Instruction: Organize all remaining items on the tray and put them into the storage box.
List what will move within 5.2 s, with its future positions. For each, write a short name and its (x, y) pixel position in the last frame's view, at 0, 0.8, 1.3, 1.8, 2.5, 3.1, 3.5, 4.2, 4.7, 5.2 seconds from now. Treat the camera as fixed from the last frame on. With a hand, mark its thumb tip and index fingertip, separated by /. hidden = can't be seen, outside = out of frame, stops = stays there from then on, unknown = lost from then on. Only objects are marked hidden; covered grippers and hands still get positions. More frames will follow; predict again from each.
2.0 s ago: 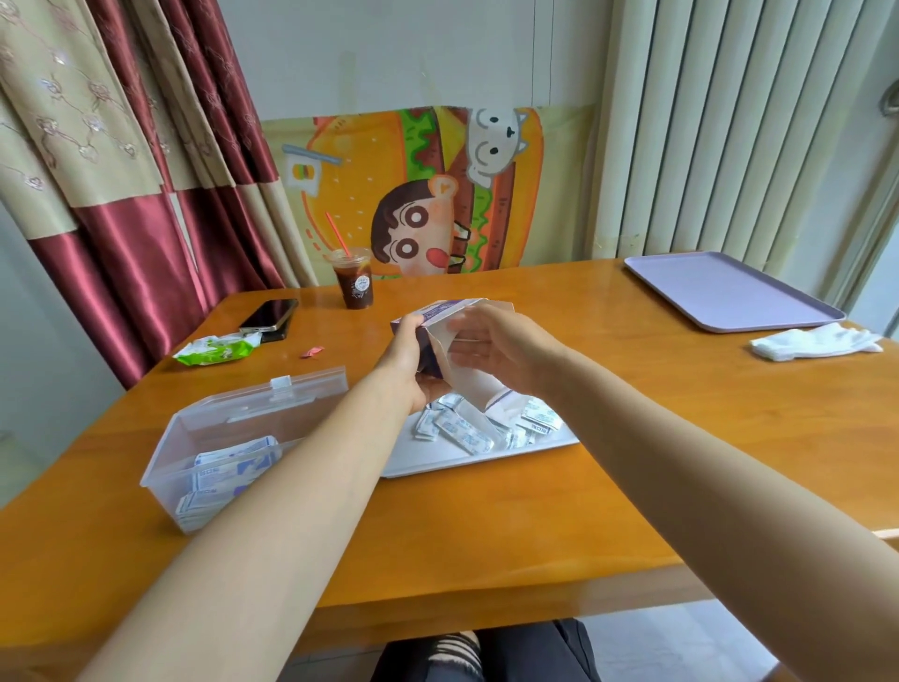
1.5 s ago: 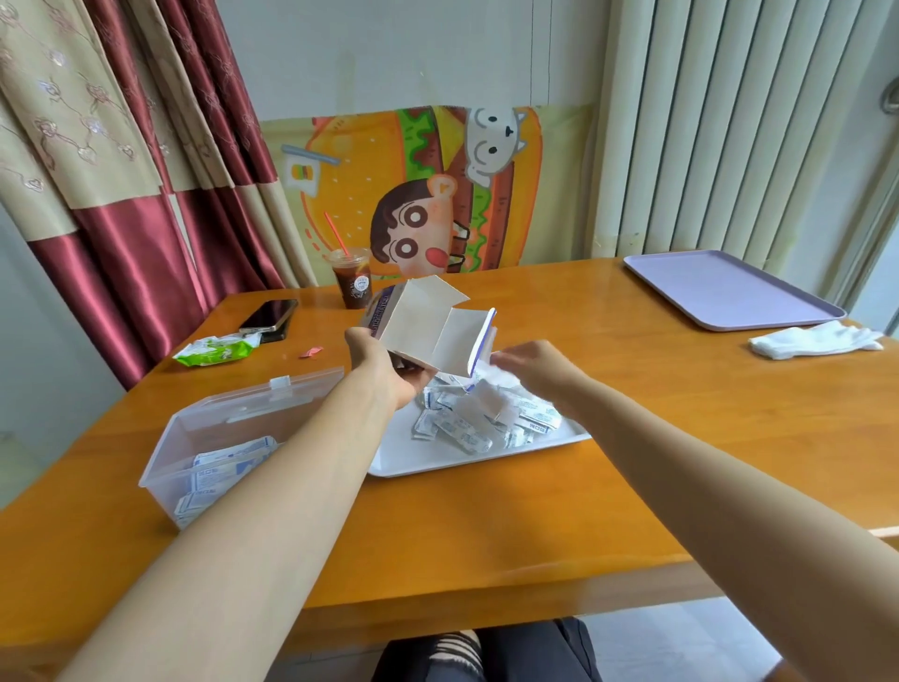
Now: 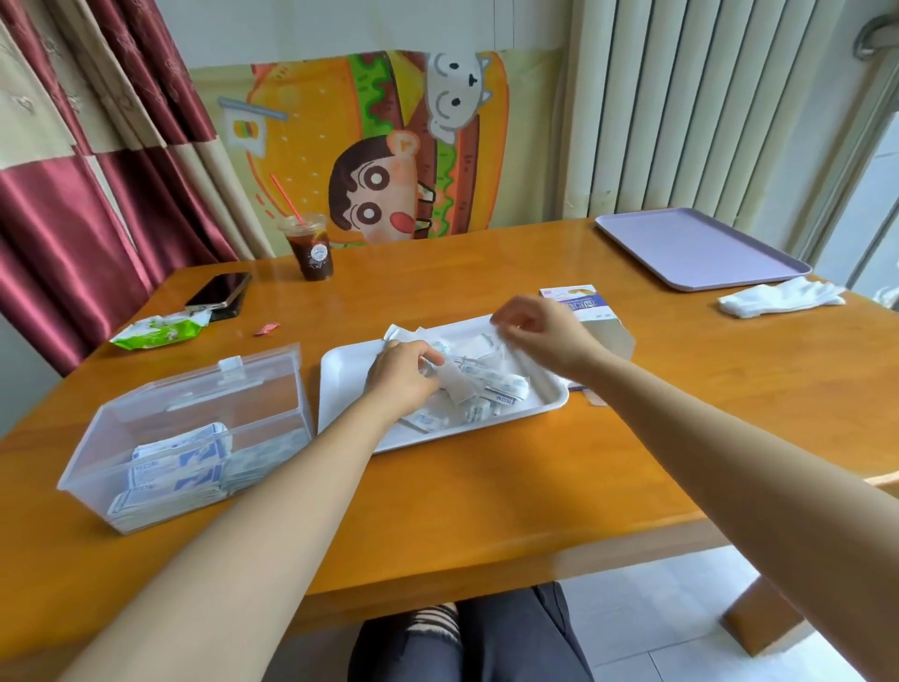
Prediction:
stack of white wrapped bandages: (452, 380) (424, 395) (428, 402) (426, 390) (436, 405) (434, 405) (441, 365) (442, 368) (425, 403) (430, 407)
left hand: (432, 375)/(442, 358) (410, 405)/(408, 373) (412, 396)/(411, 381) (414, 378)/(414, 376) (422, 404)/(425, 378) (420, 408)/(421, 395) (428, 359)/(446, 349) (436, 343)/(443, 342) (404, 396)/(417, 375) (406, 423)/(415, 390)
right hand: (506, 328)/(495, 325) (432, 389)/(450, 370) (447, 416)/(448, 384) (427, 379)/(430, 395) (449, 413)/(452, 386) (454, 415)/(449, 393) (434, 369)/(433, 379) (436, 372)/(427, 375) (436, 401)/(440, 392) (450, 415)/(450, 401)

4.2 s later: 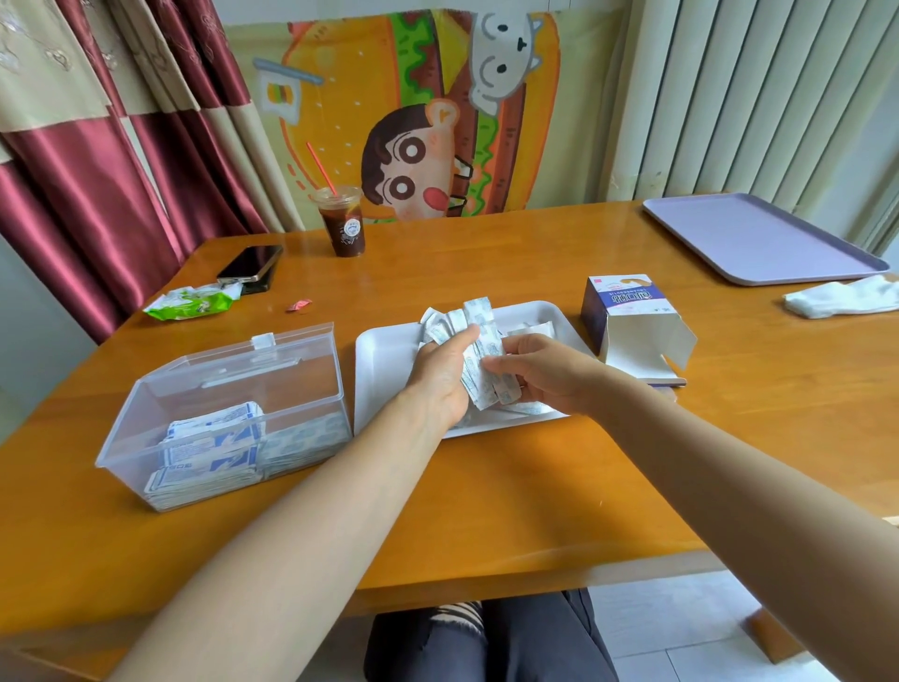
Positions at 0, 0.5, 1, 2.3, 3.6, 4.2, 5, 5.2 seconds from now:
stack of white wrapped bandages: (485, 359) (464, 394) (469, 398) (471, 388) (304, 403) (309, 407) stops
left hand: (479, 331)/(486, 330) (443, 386)/(457, 364) (443, 414)/(453, 380) (450, 385)/(438, 358) (287, 401)/(286, 393) (300, 395)/(303, 394) (296, 406)/(313, 409) (310, 410)/(318, 411)
right hand: (479, 362)/(469, 365) (476, 392)/(480, 383) (491, 408)/(490, 393) (498, 389)/(495, 387) (321, 375)/(322, 330) (322, 375)/(321, 328) (326, 390)/(325, 339) (326, 393)/(329, 341)

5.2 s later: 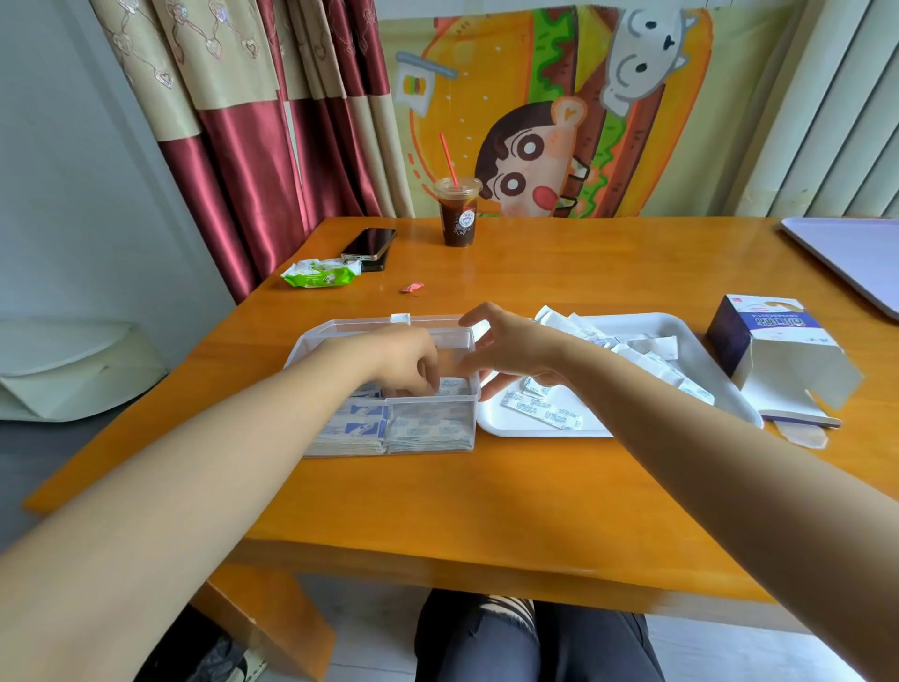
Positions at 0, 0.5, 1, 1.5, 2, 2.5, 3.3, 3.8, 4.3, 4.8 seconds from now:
stack of white wrapped bandages: hidden (554, 397) (610, 389) (617, 393) (605, 398) (609, 399) (436, 331) (431, 389) stops
left hand: (433, 387)/(438, 390) (592, 324)/(593, 330) (599, 402)/(606, 369) (596, 397)/(598, 388) (594, 373)/(579, 382) (582, 385)/(573, 384) (437, 349)/(424, 333) (413, 394)/(405, 377) (444, 405)/(439, 393) (450, 351)/(449, 368)
right hand: (456, 373)/(458, 325) (596, 347)/(594, 347) (625, 409)/(626, 380) (630, 406)/(631, 392) (617, 393)/(616, 384) (634, 395)/(633, 397) (464, 337)/(463, 352) (461, 349)/(468, 333) (463, 368)/(470, 337) (470, 359)/(476, 341)

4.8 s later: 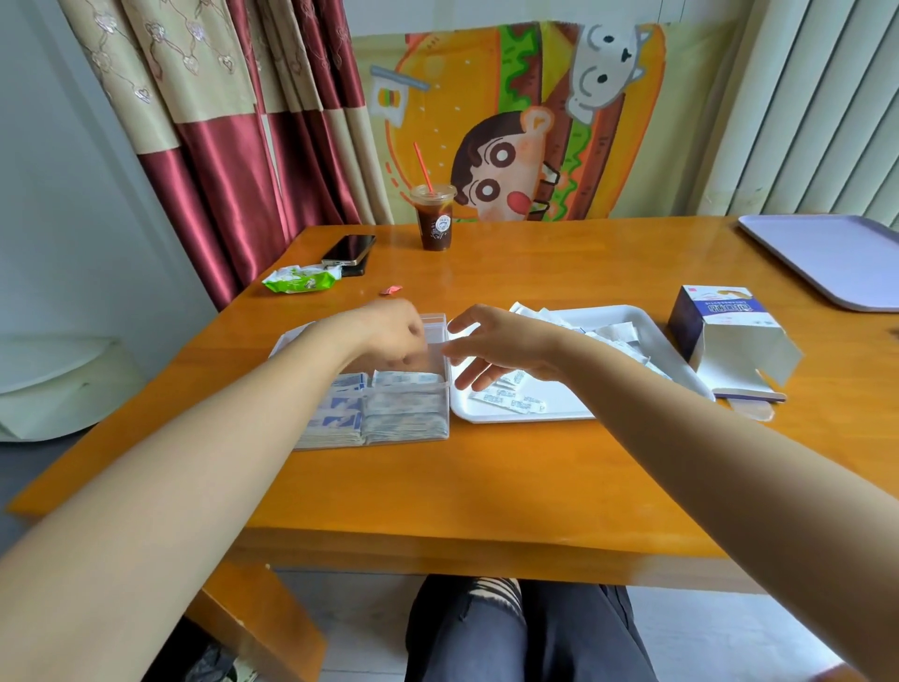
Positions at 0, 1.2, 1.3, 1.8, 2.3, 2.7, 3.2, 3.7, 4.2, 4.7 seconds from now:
stack of blue-printed bandages: hidden hidden hidden (585, 316) (542, 337) (567, 357) (564, 354) (516, 357) (515, 364) (548, 345)
left hand: (423, 344)/(423, 360) (548, 359)/(551, 354) (549, 359)/(552, 355) (582, 324)/(591, 329) (529, 330)/(543, 313) (565, 345)/(583, 329) (541, 334)/(564, 328) (494, 333)/(515, 322) (497, 341)/(515, 329) (520, 297)/(554, 313)
right hand: (441, 348)/(448, 333) (610, 355)/(611, 360) (611, 356)/(611, 366) (605, 320)/(600, 338) (607, 351)/(608, 341) (563, 335)/(562, 330) (569, 352)/(586, 345) (574, 399)/(582, 396) (547, 339)/(552, 335) (531, 320)/(530, 335)

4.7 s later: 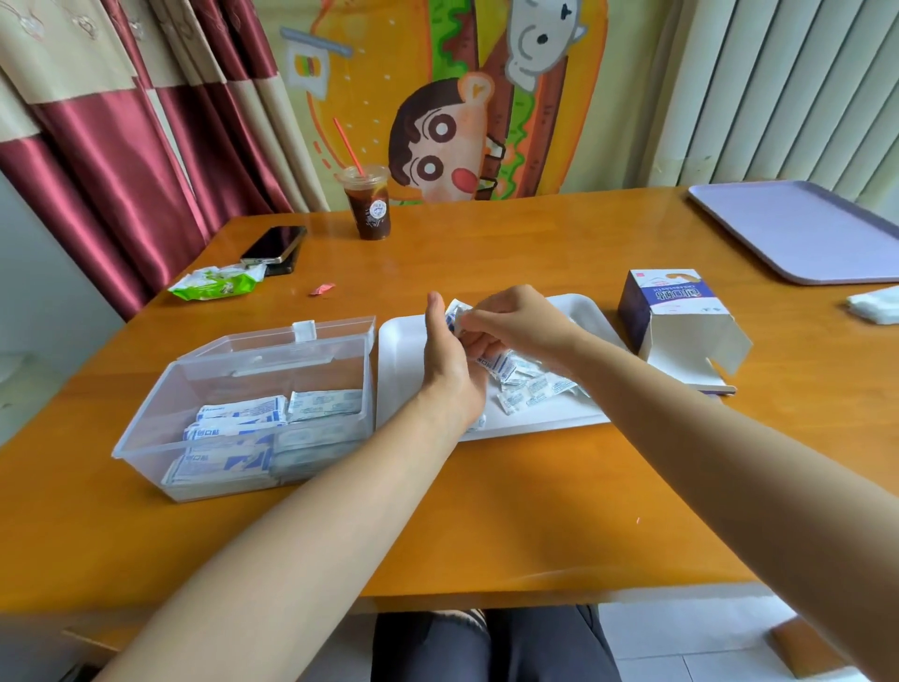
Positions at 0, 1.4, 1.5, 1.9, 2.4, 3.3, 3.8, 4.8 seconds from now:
stack of blue-printed bandages: (485, 352) (514, 402) (516, 400) (468, 342) (262, 349) (216, 387) (274, 379) (270, 384)
left hand: (451, 298)/(489, 315) (505, 402)/(506, 390) (505, 397)/(503, 392) (450, 331)/(450, 330) (237, 344)/(243, 336) (173, 374)/(169, 364) (217, 413)/(254, 407) (215, 406)/(230, 424)
right hand: (465, 325)/(466, 341) (533, 407)/(536, 398) (538, 404)/(543, 398) (495, 343)/(494, 341) (278, 335)/(280, 325) (252, 376)/(263, 370) (302, 362)/(297, 362) (297, 363)/(296, 366)

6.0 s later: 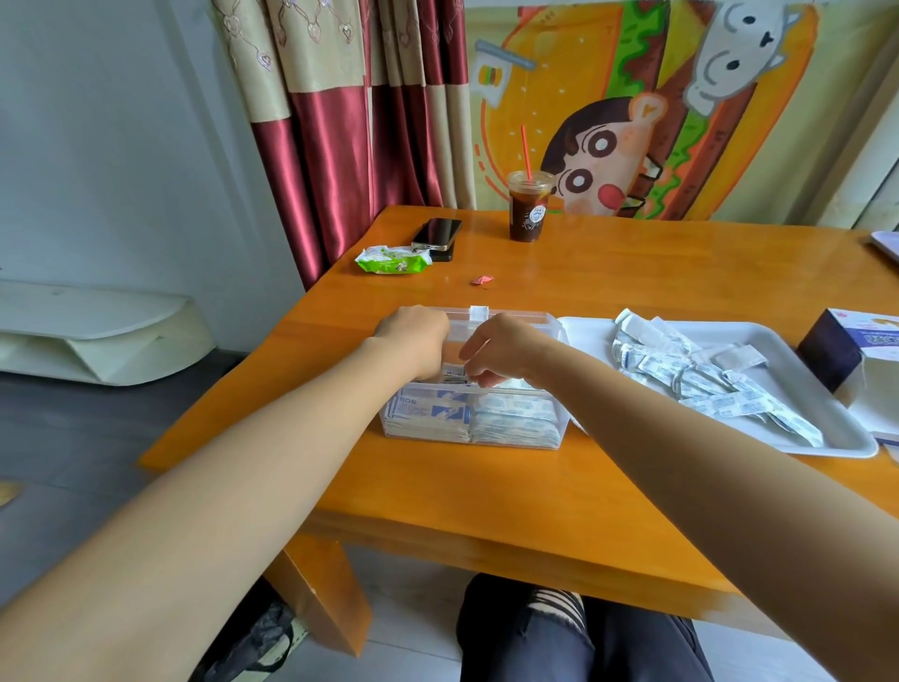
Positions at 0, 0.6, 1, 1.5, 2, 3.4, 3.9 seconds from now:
bunch of white wrapped bandages: (733, 404) (733, 404) (733, 404) (721, 391) (740, 399) (747, 384) (771, 387)
left hand: (435, 371)/(433, 360) (493, 315)/(494, 325) (677, 351)/(687, 351) (714, 408)/(696, 370) (710, 409)/(696, 375) (722, 391)/(719, 367) (672, 350)/(675, 351)
right hand: (475, 371)/(466, 363) (544, 297)/(531, 303) (739, 375)/(728, 363) (716, 391)/(742, 363) (749, 388)/(746, 361) (744, 414)/(759, 392) (765, 389)/(804, 394)

